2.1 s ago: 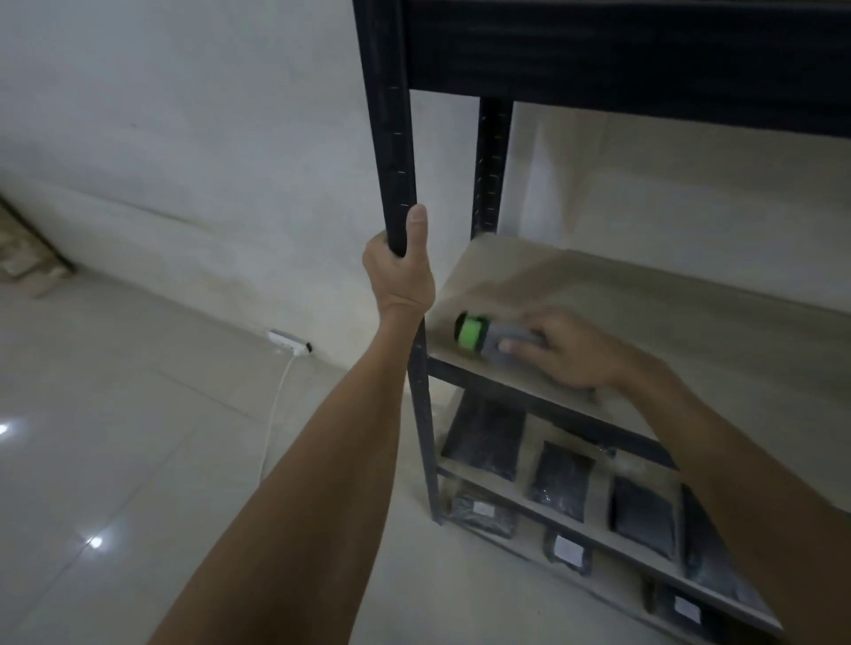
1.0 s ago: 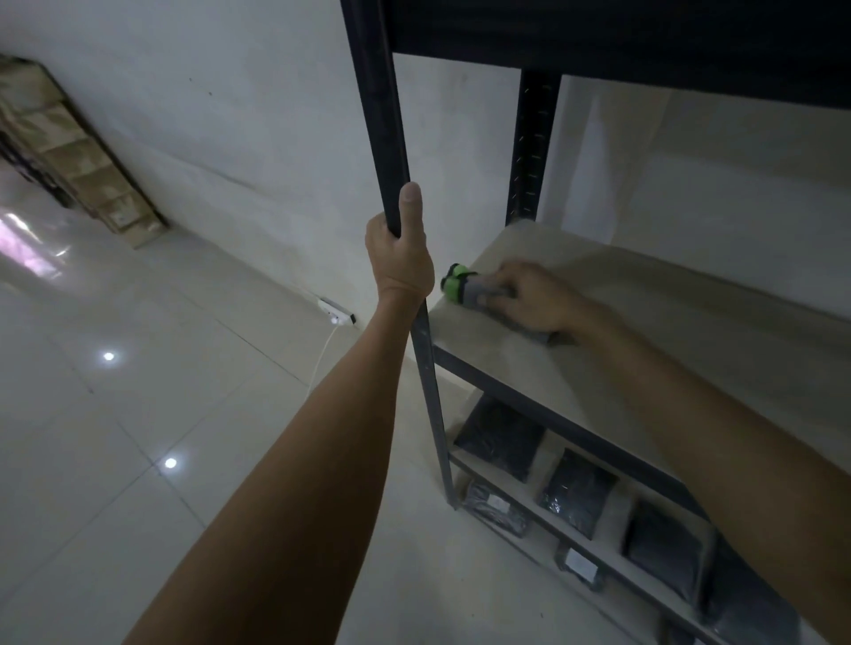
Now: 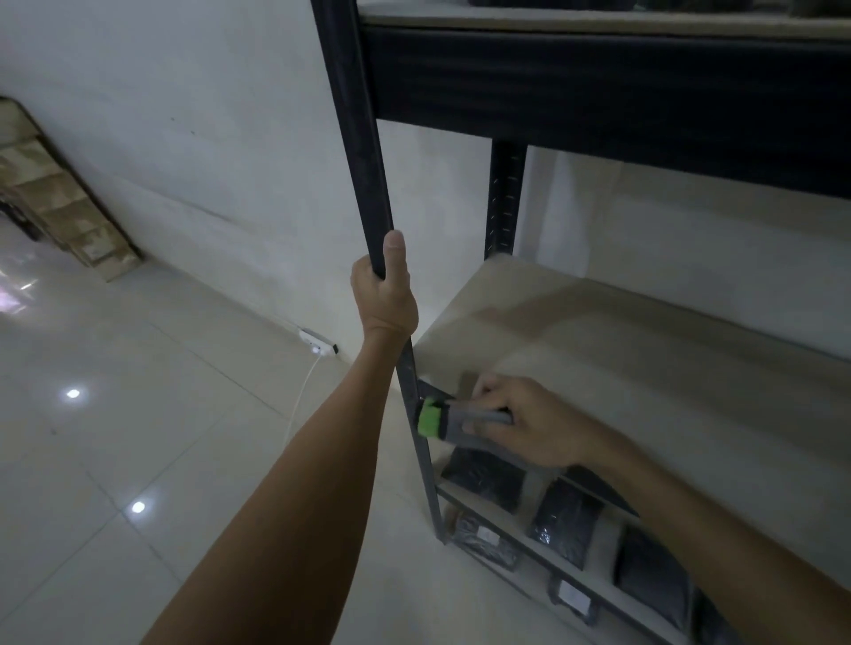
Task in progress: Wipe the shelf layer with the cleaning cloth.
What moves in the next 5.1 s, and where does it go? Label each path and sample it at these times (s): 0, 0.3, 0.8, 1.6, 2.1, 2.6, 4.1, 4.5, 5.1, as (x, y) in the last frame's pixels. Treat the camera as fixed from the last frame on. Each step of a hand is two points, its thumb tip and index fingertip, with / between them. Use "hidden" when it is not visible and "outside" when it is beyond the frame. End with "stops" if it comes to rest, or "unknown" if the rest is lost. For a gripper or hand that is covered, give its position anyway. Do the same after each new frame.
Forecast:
grey and green cleaning cloth: (463, 424) (513, 258) (499, 260) (445, 335) (469, 365) (489, 343) (550, 428) (582, 382) (552, 264)
left hand: (395, 217)/(392, 278) (394, 220)/(397, 275) (394, 216)/(394, 275) (396, 217)/(397, 275) (399, 220)/(394, 275) (397, 217)/(391, 276) (406, 266)/(386, 270) (619, 358)/(580, 380) (550, 273)/(543, 242)
right hand: (469, 424)/(484, 437) (512, 262)/(526, 261) (497, 259)/(496, 265) (445, 348)/(438, 340) (455, 358)/(461, 359) (479, 327)/(485, 343) (565, 401)/(548, 402) (621, 372)/(597, 369) (780, 461)/(765, 446)

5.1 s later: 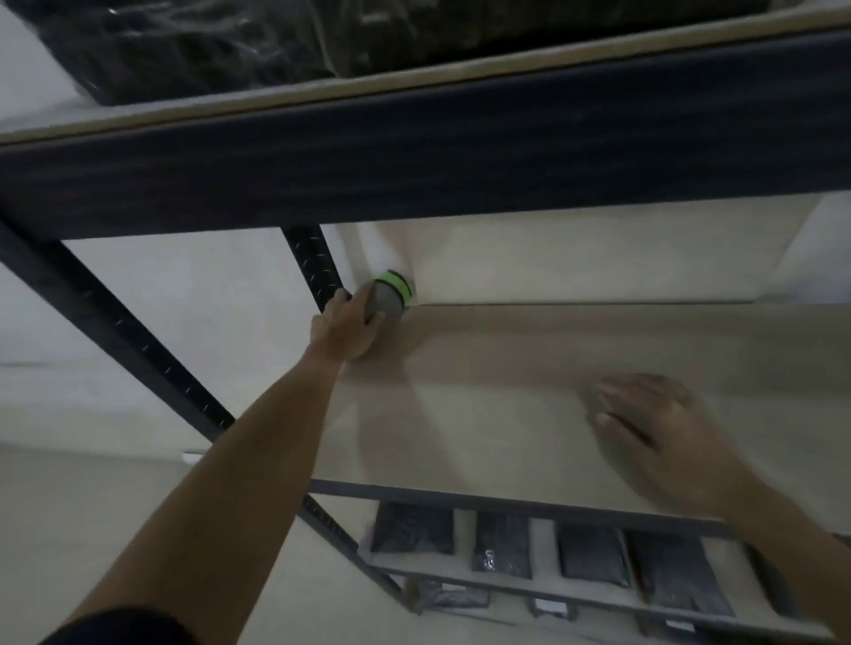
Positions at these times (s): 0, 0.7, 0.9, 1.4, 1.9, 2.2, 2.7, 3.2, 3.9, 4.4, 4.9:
grey and green cleaning cloth: (383, 302) (400, 309) (407, 313) (421, 345) (438, 352) (458, 402) (469, 375) (467, 368) (466, 308) (497, 312) (531, 329)
left hand: (382, 311)/(368, 285) (397, 322)/(390, 298) (401, 324)/(396, 304) (413, 352)/(413, 314) (411, 359)/(405, 330) (449, 420)/(449, 379) (459, 388)/(461, 355) (457, 381)/(459, 340) (466, 320)/(460, 297) (498, 319)/(492, 290) (518, 335)/(517, 309)
right hand: (601, 411)/(594, 400) (606, 422)/(595, 385) (605, 421)/(595, 381) (604, 423)/(595, 384) (639, 430)/(622, 389) (665, 436)/(651, 395) (670, 436)/(654, 391) (679, 438)/(655, 393) (733, 430)/(716, 387) (719, 438)/(703, 385) (750, 441)/(731, 391)

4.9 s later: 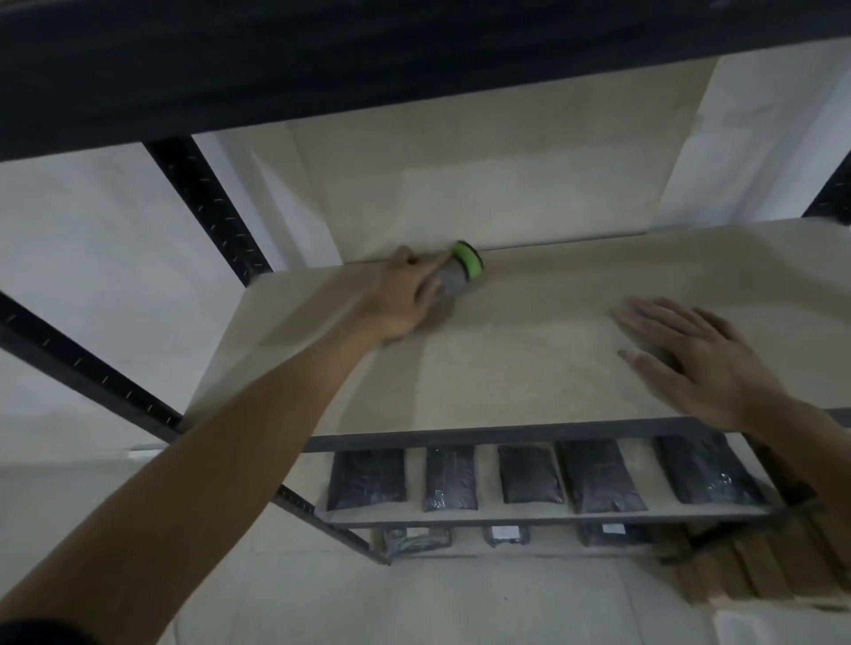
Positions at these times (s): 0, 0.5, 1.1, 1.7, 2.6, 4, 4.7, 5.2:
grey and green cleaning cloth: (448, 274) (467, 280) (480, 293) (479, 298) (530, 421) (526, 248) (610, 307) (609, 305)
left hand: (434, 280)/(435, 257) (452, 287)/(460, 253) (463, 299)/(474, 265) (465, 308)/(471, 274) (504, 413)/(553, 386) (519, 264)/(516, 241) (601, 325)/(586, 300) (593, 320)/(590, 293)
right hand: (633, 350)/(621, 310) (633, 350)/(620, 309) (633, 351)/(621, 307) (634, 350)/(622, 308) (634, 350)/(622, 309) (738, 328)/(710, 291) (769, 338)/(735, 302) (768, 338)/(735, 301)

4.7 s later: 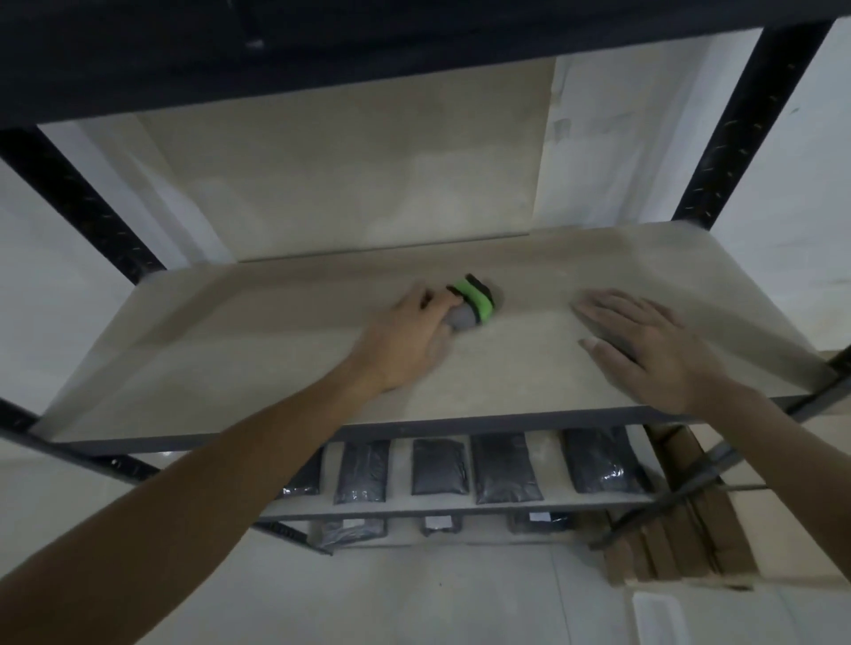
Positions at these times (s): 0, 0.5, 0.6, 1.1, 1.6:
grey and green cleaning cloth: (464, 307) (467, 304) (491, 351) (489, 342) (467, 316)
left hand: (449, 324)/(448, 300) (449, 319)/(452, 293) (469, 367)/(480, 338) (465, 355)/(474, 328) (450, 335)/(454, 308)

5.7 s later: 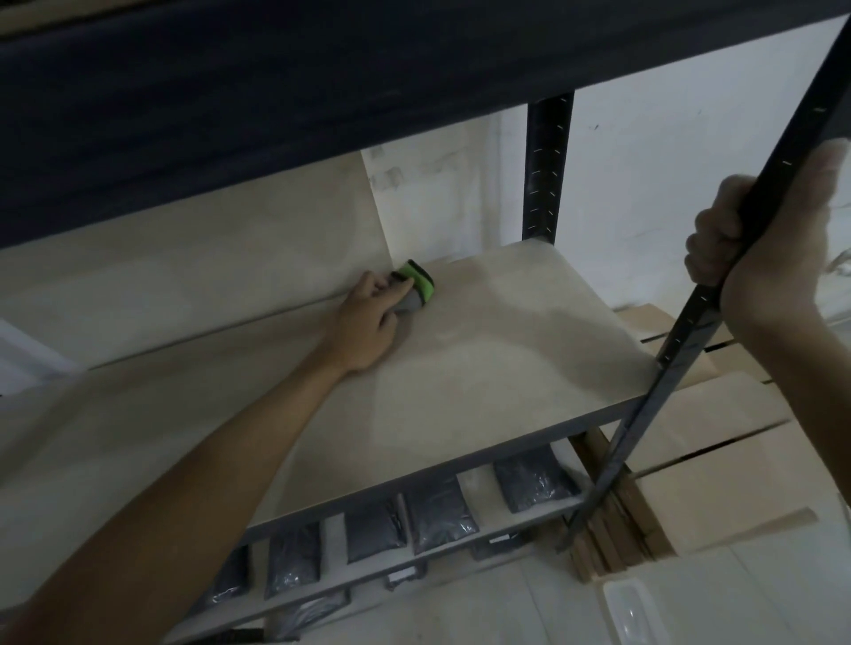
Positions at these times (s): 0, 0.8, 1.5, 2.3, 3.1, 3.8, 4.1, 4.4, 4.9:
grey and green cleaning cloth: (408, 290) (456, 246) (521, 246) (555, 287) (469, 301) (425, 296) (491, 384) (423, 298) (513, 417)
left hand: (389, 313)/(403, 283) (438, 258)/(448, 223) (519, 259)/(531, 235) (545, 300)/(560, 274) (463, 312)/(471, 281) (417, 312)/(419, 281) (477, 404)/(490, 360) (411, 315)/(411, 282) (487, 423)/(515, 376)
right hand: (810, 114)/(730, 220) (845, 124)/(740, 227) (838, 125)/(741, 227) (845, 124)/(741, 228) outside/(754, 231) outside/(748, 233) outside/(741, 236) outside/(742, 242) (835, 126)/(731, 251)

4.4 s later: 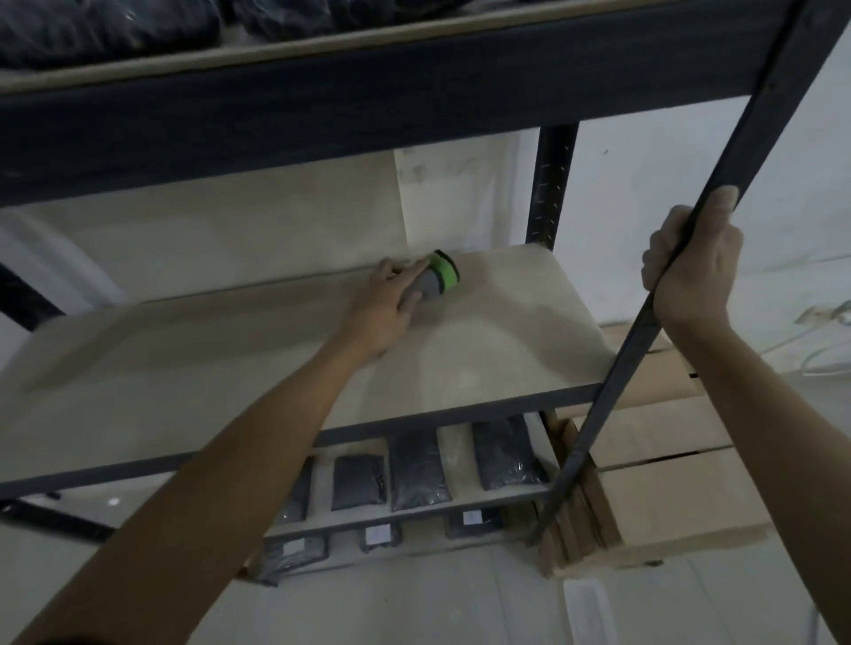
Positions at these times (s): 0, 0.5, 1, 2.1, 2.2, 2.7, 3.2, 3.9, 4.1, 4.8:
grey and green cleaning cloth: (428, 279) (486, 383) (483, 404) (499, 270) (512, 292) (526, 292) (545, 335) (574, 328) (585, 339) (561, 348)
left hand: (416, 292)/(420, 265) (464, 385)/(493, 350) (464, 405)/(494, 373) (489, 281)/(492, 253) (501, 301)/(511, 271) (514, 300)/(528, 270) (523, 336)/(556, 303) (553, 321)/(589, 308) (564, 336)/(600, 322) (540, 343)/(563, 320)
right hand: (740, 170)/(665, 255) (728, 176)/(667, 264) (732, 178)/(673, 263) (734, 173)/(668, 256) (734, 174)/(667, 255) (735, 168)/(673, 255) (734, 171)/(676, 257) (723, 175)/(671, 249) (718, 179)/(673, 250) (729, 174)/(667, 256)

